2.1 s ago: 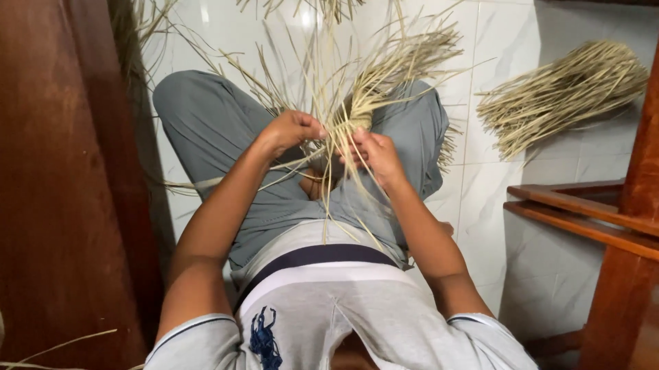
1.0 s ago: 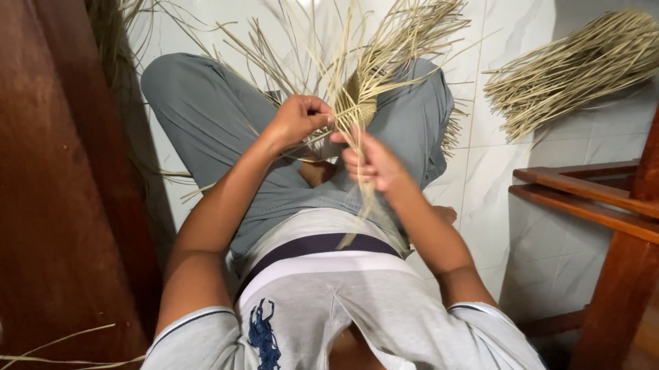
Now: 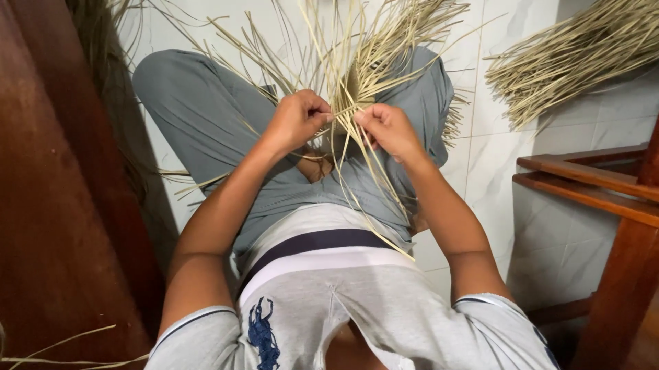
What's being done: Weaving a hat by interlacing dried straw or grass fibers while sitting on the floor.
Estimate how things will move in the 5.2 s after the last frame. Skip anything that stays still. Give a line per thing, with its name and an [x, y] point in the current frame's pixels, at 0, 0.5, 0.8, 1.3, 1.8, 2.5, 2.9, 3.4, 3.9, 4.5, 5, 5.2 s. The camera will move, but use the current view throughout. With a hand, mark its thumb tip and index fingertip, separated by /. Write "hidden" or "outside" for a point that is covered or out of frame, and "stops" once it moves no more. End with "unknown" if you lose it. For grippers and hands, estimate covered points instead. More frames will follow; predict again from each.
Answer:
partly woven straw hat: [352, 101] [351, 102] [351, 101] [351, 102] [352, 101] [353, 102] [344, 96] [339, 102] [338, 104] stops
left hand: [329, 120]/[331, 115] [330, 122]/[332, 117] [330, 121]/[332, 117] [331, 121]/[333, 117] [332, 121]/[333, 117] [326, 112]/[327, 111] [317, 100]/[321, 98] [321, 97]/[320, 96] [322, 93]/[322, 93] [321, 99]/[323, 99] [321, 98]/[325, 92] [325, 89]/[319, 92]
right hand: [359, 115]/[361, 123] [354, 109]/[359, 125] [351, 109]/[359, 122] [359, 115]/[362, 121] [351, 128]/[356, 122] [331, 149]/[333, 157] [336, 124]/[334, 96] [323, 92]/[330, 87] [325, 93]/[331, 90] [328, 94]/[325, 92] [325, 87]/[320, 90] [314, 72]/[309, 75]

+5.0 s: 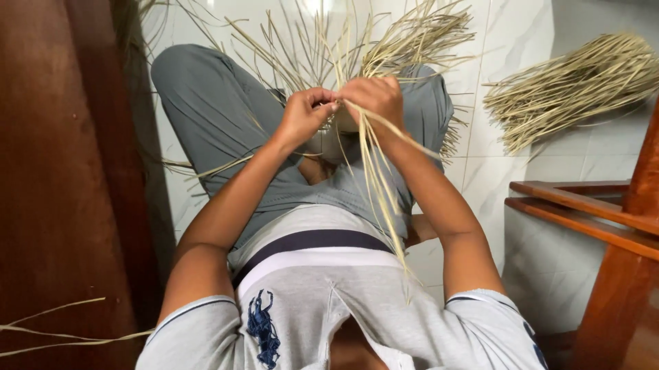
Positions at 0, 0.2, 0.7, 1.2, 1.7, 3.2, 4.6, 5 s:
left hand: [334, 108]/[338, 103] [338, 100]/[333, 103] [333, 110]/[335, 109] [334, 109]/[334, 109] [331, 113]/[332, 109] [337, 115]/[332, 117] [346, 118]/[341, 120] [341, 113]/[341, 113]
right hand: [340, 96]/[336, 97] [334, 78]/[329, 81] [342, 102]/[346, 100] [342, 116]/[342, 116] [342, 106]/[348, 95] [339, 101]/[346, 94] [350, 88]/[358, 96] [352, 120]/[357, 124]

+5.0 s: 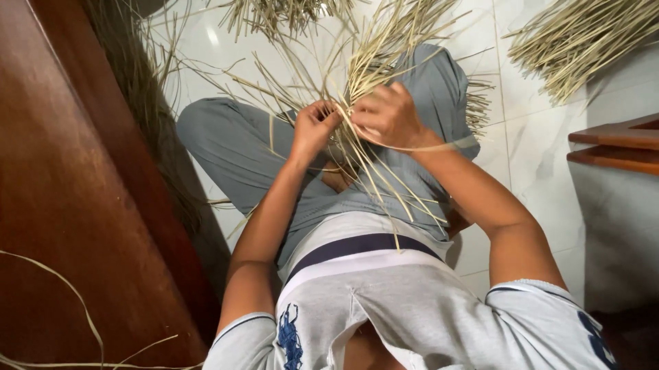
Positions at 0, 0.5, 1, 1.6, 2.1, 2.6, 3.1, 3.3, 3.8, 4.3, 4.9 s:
partly woven straw hat: [352, 111] [351, 111] [357, 119] [356, 120] [353, 113] [354, 116] [357, 107] [359, 106] [359, 106] [362, 90] [366, 87]
left hand: [340, 115]/[340, 115] [341, 116]/[340, 116] [341, 121]/[343, 115] [346, 120]/[348, 117] [339, 112]/[330, 110] [350, 114]/[344, 123] [343, 103]/[341, 113] [348, 104]/[342, 107] [277, 37]/[284, 50] [355, 107]/[351, 95] [360, 86]/[354, 77]
right hand: [352, 118]/[358, 121] [351, 114]/[358, 118] [342, 87]/[345, 90] [349, 85]/[351, 93] [356, 118]/[354, 105] [342, 104]/[351, 104] [362, 138]/[356, 141] [351, 132]/[367, 137] [345, 138]/[351, 150] [371, 110]/[372, 108] [376, 73]/[378, 71]

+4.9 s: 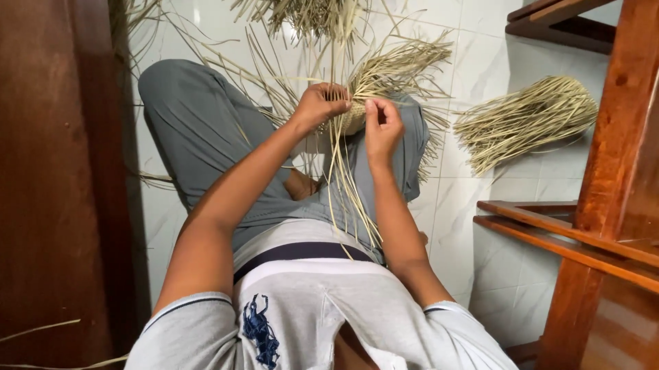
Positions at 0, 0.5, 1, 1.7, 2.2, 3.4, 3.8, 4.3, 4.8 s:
left hand: [349, 108]/[345, 98] [353, 110]/[353, 103] [357, 100]/[350, 94] [312, 122]/[308, 125] [328, 116]/[325, 111] [333, 123]/[335, 121] stops
right hand: [367, 101]/[369, 101] [364, 98]/[366, 105] [355, 109]/[359, 108] [374, 117]/[367, 127] [350, 121]/[343, 122] [390, 114]/[374, 135] [359, 121]/[360, 128] [358, 122]/[357, 131] [357, 122]/[355, 129]

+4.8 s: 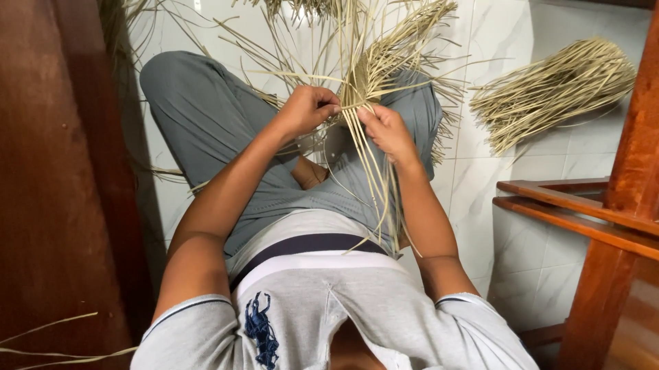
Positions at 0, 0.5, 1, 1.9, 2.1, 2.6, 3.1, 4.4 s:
left hand: [337, 111]/[340, 110] [337, 109]/[339, 107] [327, 97]/[329, 96] [325, 97]/[328, 94] [320, 95]/[324, 100] [329, 95]/[326, 92] [330, 91]/[330, 90] [333, 97]/[330, 101]
right hand: [362, 109]/[360, 118] [355, 113]/[354, 123] [342, 157]/[352, 168] [332, 104]/[327, 74] [319, 107]/[324, 94] [328, 96]/[348, 70] [333, 97]/[339, 91] [339, 93]/[345, 88]

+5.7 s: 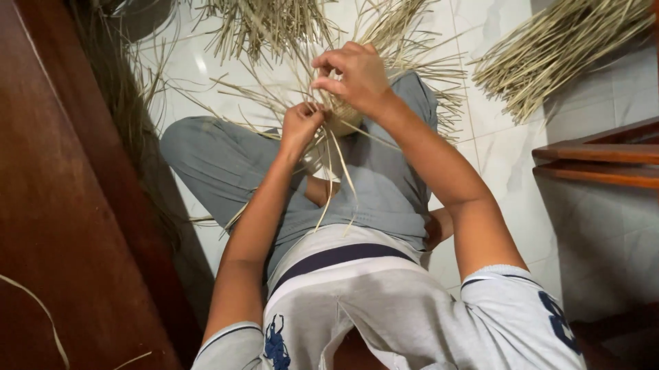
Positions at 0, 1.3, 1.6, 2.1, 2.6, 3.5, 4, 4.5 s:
left hand: [321, 116]/[324, 114] [329, 119]/[329, 121] [327, 115]/[323, 121] [332, 119]/[331, 120] [329, 122]/[326, 122] [331, 114]/[325, 113] [329, 114]/[329, 109] [337, 118]/[335, 116]
right hand: [311, 86]/[312, 66] [332, 117]/[335, 108] [332, 117]/[333, 116] [316, 105]/[324, 105] [327, 113]/[342, 114] [333, 111]/[336, 109] [336, 111]/[338, 109] [340, 100]/[350, 107]

